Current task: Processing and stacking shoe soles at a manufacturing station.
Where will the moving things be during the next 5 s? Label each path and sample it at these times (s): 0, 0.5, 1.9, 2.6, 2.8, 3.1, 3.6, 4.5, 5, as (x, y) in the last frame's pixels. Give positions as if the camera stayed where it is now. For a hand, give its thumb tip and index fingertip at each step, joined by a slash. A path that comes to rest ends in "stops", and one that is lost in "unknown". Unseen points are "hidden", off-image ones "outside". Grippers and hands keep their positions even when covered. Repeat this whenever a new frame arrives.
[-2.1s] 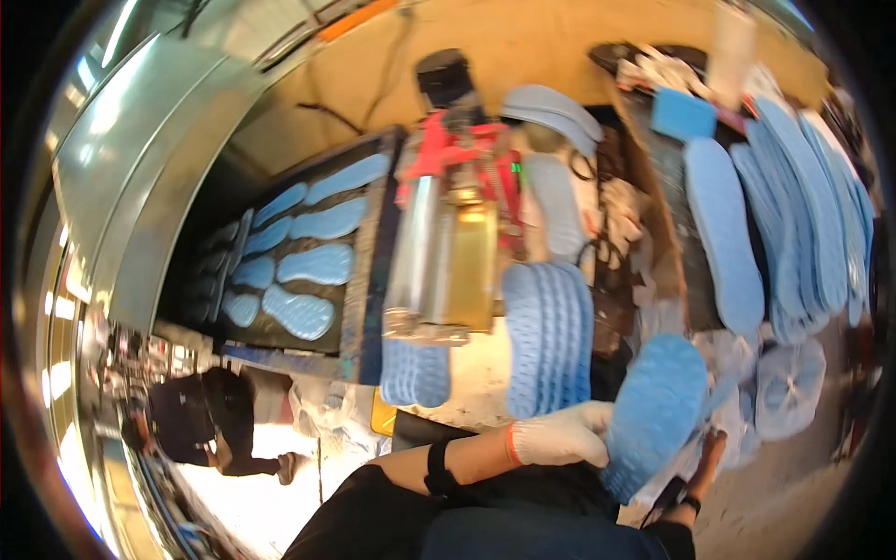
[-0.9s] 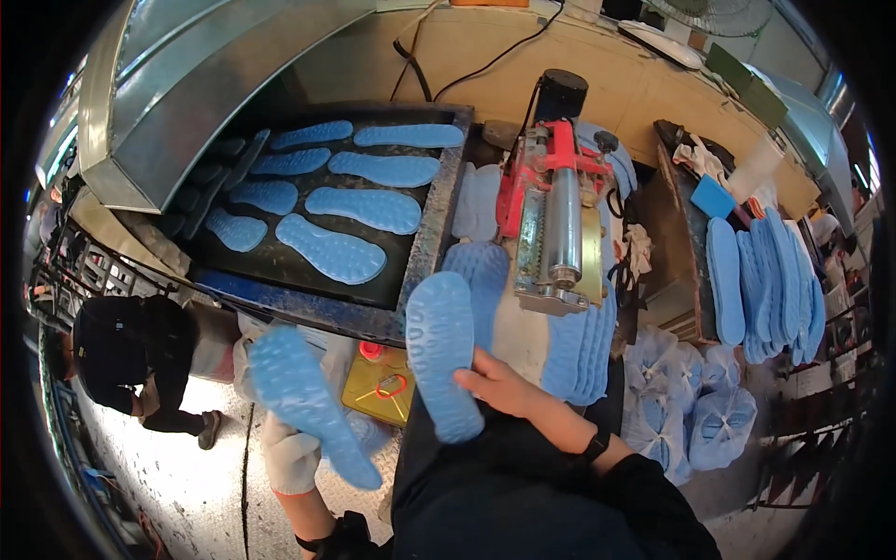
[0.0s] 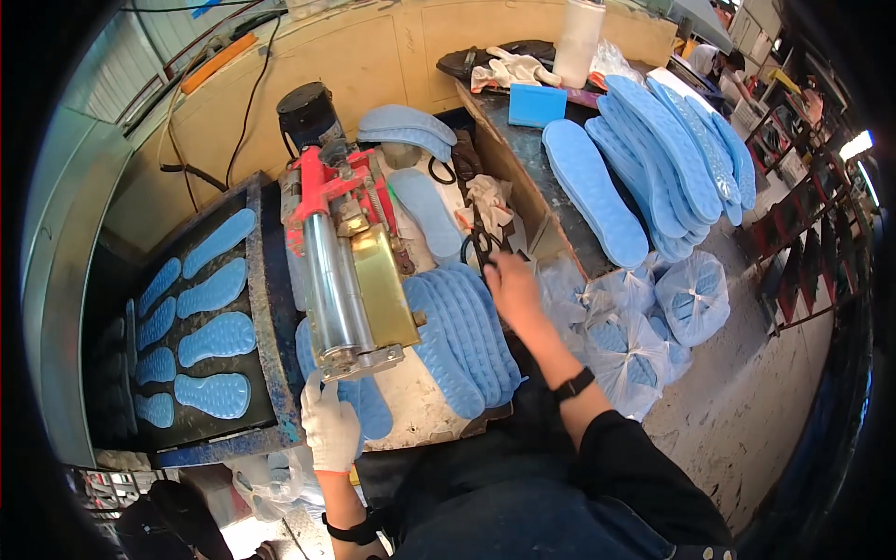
black scissors: (480, 241) (495, 243) (629, 384) (636, 381) (641, 382) (644, 380) (633, 368) (682, 337) (600, 390)
left hand: (338, 404)/(334, 381) (306, 382)/(281, 366) (334, 422)/(322, 409) (353, 424)/(345, 412) (362, 424)/(356, 412) (366, 422)/(362, 409) (375, 422)/(374, 412) (374, 438)/(375, 421) (379, 454)/(386, 436)
right hand: (485, 269)/(493, 259) (496, 278)/(509, 243) (618, 390)/(630, 384) (630, 388)/(639, 379) (634, 387)/(640, 381) (635, 384)/(639, 379) (628, 373)/(630, 367) (681, 328)/(677, 324) (590, 391)/(600, 374)

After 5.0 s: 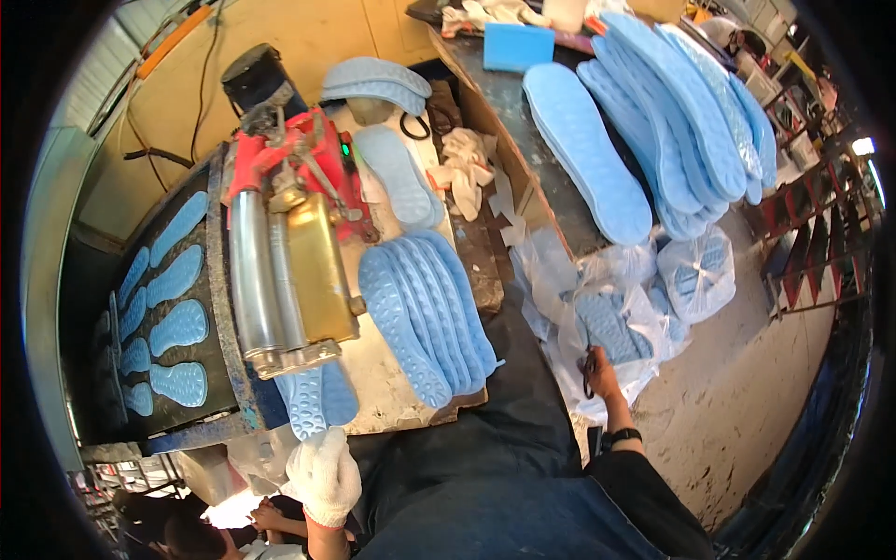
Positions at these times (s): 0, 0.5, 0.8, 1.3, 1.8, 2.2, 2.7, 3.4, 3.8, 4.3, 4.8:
black scissors: (589, 367) (477, 231) (463, 195) (455, 198) stops
blue textured insole: (399, 329) (399, 329) (399, 329) (399, 329) (399, 329) (399, 329) (450, 319) (414, 374) (440, 352) (477, 328) (509, 330)
blue textured insole: (178, 328) (178, 328) (178, 328) (178, 328) (178, 328) (178, 328) (178, 328) (178, 328) (167, 346) stops
blue textured insole: (175, 276) (175, 276) (175, 276) (175, 276) (175, 276) (175, 276) (175, 276) (175, 276) (175, 276) (162, 289) (159, 293)
left hand: (334, 448)/(337, 432) (303, 455)/(292, 442) (269, 422)/(260, 413) (206, 352)/(218, 342) (226, 345)/(232, 335) (223, 342)/(229, 333) (227, 340)/(235, 333) (219, 351)/(214, 338) (206, 287)/(204, 278) (201, 251)/(199, 250) (211, 227)/(212, 218)
right hand: (579, 366)/(590, 349) (470, 248)/(483, 218) (474, 205)/(473, 179) (458, 298)/(456, 288) (432, 289)/(436, 273) (426, 289)/(423, 261) (448, 262)/(438, 258) (405, 389)/(387, 364) (429, 384)/(407, 351) (453, 355)/(432, 320) (467, 351)/(448, 315)

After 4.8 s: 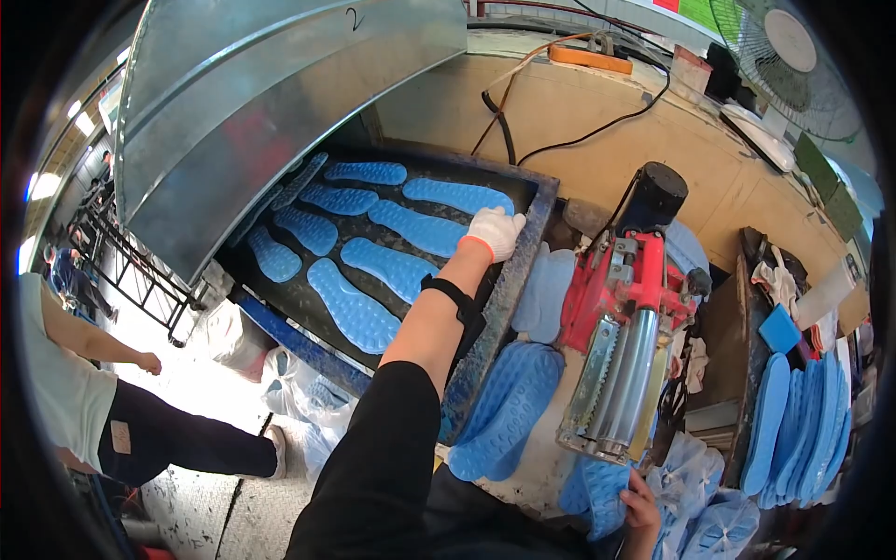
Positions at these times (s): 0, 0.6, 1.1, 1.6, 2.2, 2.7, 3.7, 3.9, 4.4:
blue textured insole: (510, 413) (510, 413) (510, 413) (510, 413) (513, 411) (465, 443) (519, 231) (524, 231) (526, 224)
blue textured insole: (606, 490) (496, 472) (471, 343) (468, 315) (460, 309) stops
left hand: (506, 235)/(509, 227) (450, 296)/(451, 275) (433, 324)/(439, 316) (404, 376)/(409, 357) (429, 450)/(435, 434) (442, 450)/(432, 403) (515, 187)/(517, 192) (518, 190)/(520, 196) (507, 170)/(500, 168)
right hand: (622, 495)/(616, 460) (513, 495)/(509, 454) (488, 317)/(509, 301) (470, 316)/(497, 294) (509, 421)/(550, 394) (460, 469)/(477, 422) (712, 467)/(718, 443) (710, 457)/(715, 435) (700, 462)/(707, 439)

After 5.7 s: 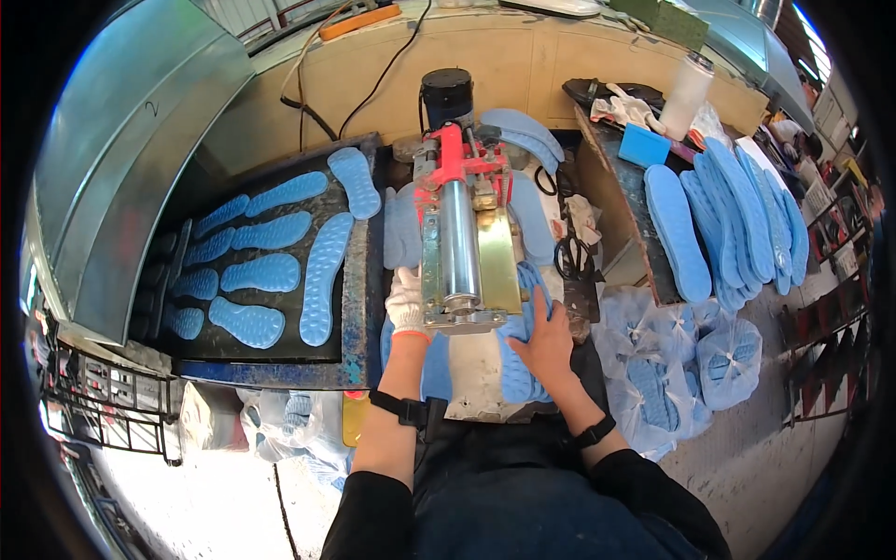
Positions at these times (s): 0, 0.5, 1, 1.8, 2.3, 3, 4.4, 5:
stack of blue insoles: (529, 336) (539, 329) (555, 286) (554, 270) (546, 283) (655, 336) (747, 203) (739, 185)
stack of blue insoles: (417, 350) (418, 345) (406, 318) (404, 284) (372, 307) (522, 303) (697, 257) (697, 257)
left hand: (430, 287)/(415, 279) (406, 297)/(398, 271) (410, 261)/(389, 241) (393, 251)/(370, 229) (349, 269)/(324, 244) (447, 284)/(452, 221) (736, 177)/(731, 148) (744, 153)/(721, 114)
right hand: (514, 339)/(542, 287) (529, 337)/(556, 285) (553, 296)/(584, 258) (550, 278)/(588, 245) (536, 296)/(574, 258) (657, 374)/(692, 317) (746, 164)/(743, 160) (745, 150)/(749, 135)

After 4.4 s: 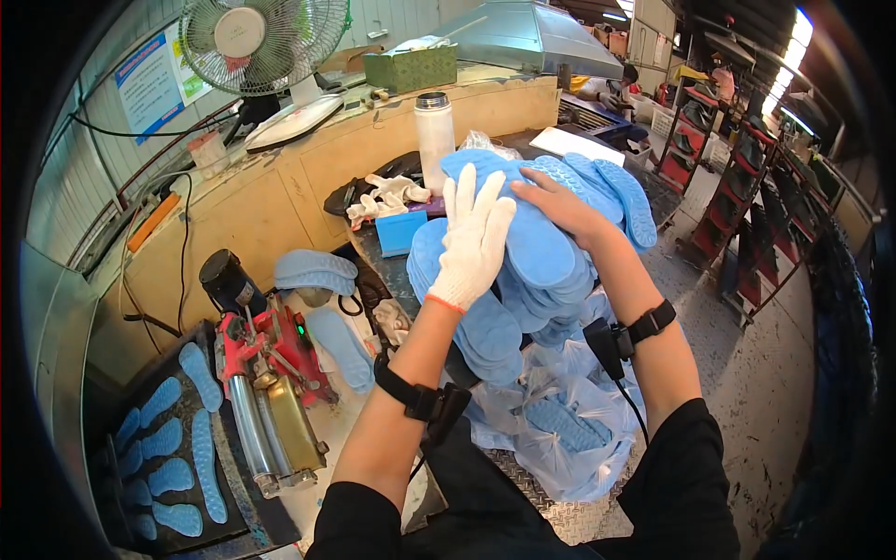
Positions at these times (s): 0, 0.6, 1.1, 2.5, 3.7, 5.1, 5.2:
stack of blue insoles: (525, 231) (496, 224) (476, 238) (477, 251) (481, 242) stops
blue textured insole: hidden hidden hidden hidden hidden (312, 473) (290, 499)
blue textured insole: hidden hidden hidden hidden hidden (333, 500) (297, 511)
left hand: (500, 211)/(488, 180) (482, 189)/(456, 155) (483, 214)/(451, 163) (493, 176)/(480, 158) (413, 480)/(431, 453) outside/(316, 499) outside/(284, 514)
right hand: (507, 189)/(521, 176) (487, 182)/(507, 150) (493, 206)/(515, 179) (522, 267)/(537, 228) (637, 301)/(632, 293) outside/(357, 524) outside/(330, 535)

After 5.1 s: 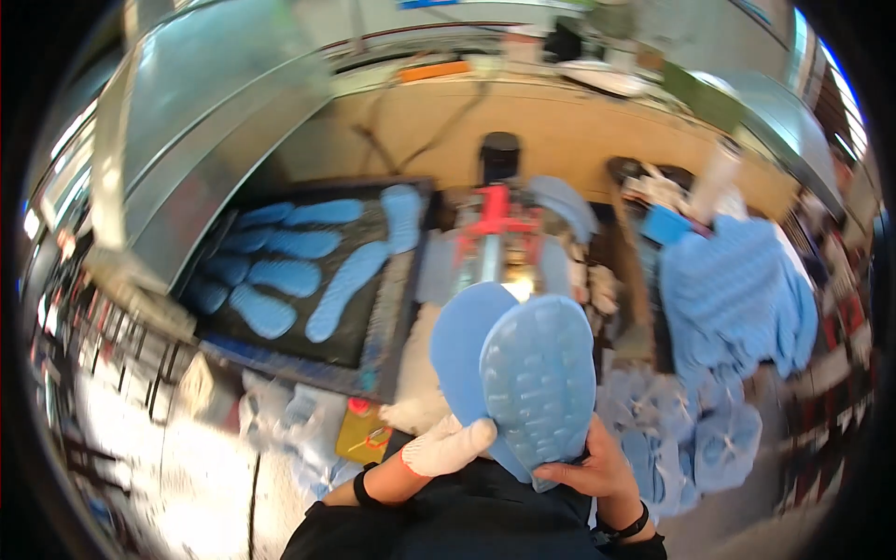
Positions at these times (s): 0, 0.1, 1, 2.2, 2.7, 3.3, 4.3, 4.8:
blue textured insole: (402, 217) (402, 217) (402, 217) (402, 217) (402, 217) (370, 220) (350, 227) (350, 227)
blue textured insole: (344, 290) (344, 290) (344, 290) (303, 290) (301, 276) (298, 283) stops
blue textured insole: (469, 357) (426, 366) (443, 394) (443, 400) (443, 400) (443, 400) (428, 402) (440, 405)
blue textured insole: (539, 385) (484, 377) (544, 409) (555, 439) (551, 445) (549, 439) (516, 413) (532, 410)
left hand: (490, 428)/(514, 377) (425, 423)/(464, 373) (423, 382)/(403, 349) (360, 258)/(356, 242) (343, 241)/(343, 239) (370, 250)/(351, 239) (421, 382)/(435, 364) (431, 393)/(436, 370)
right hand: (535, 470)/(539, 417) (495, 461)/(495, 415) (545, 410)/(548, 386) (570, 416)/(576, 403) (562, 417)/(571, 397) (551, 422)/(566, 393) (515, 404)/(539, 377) (534, 397)/(551, 381)

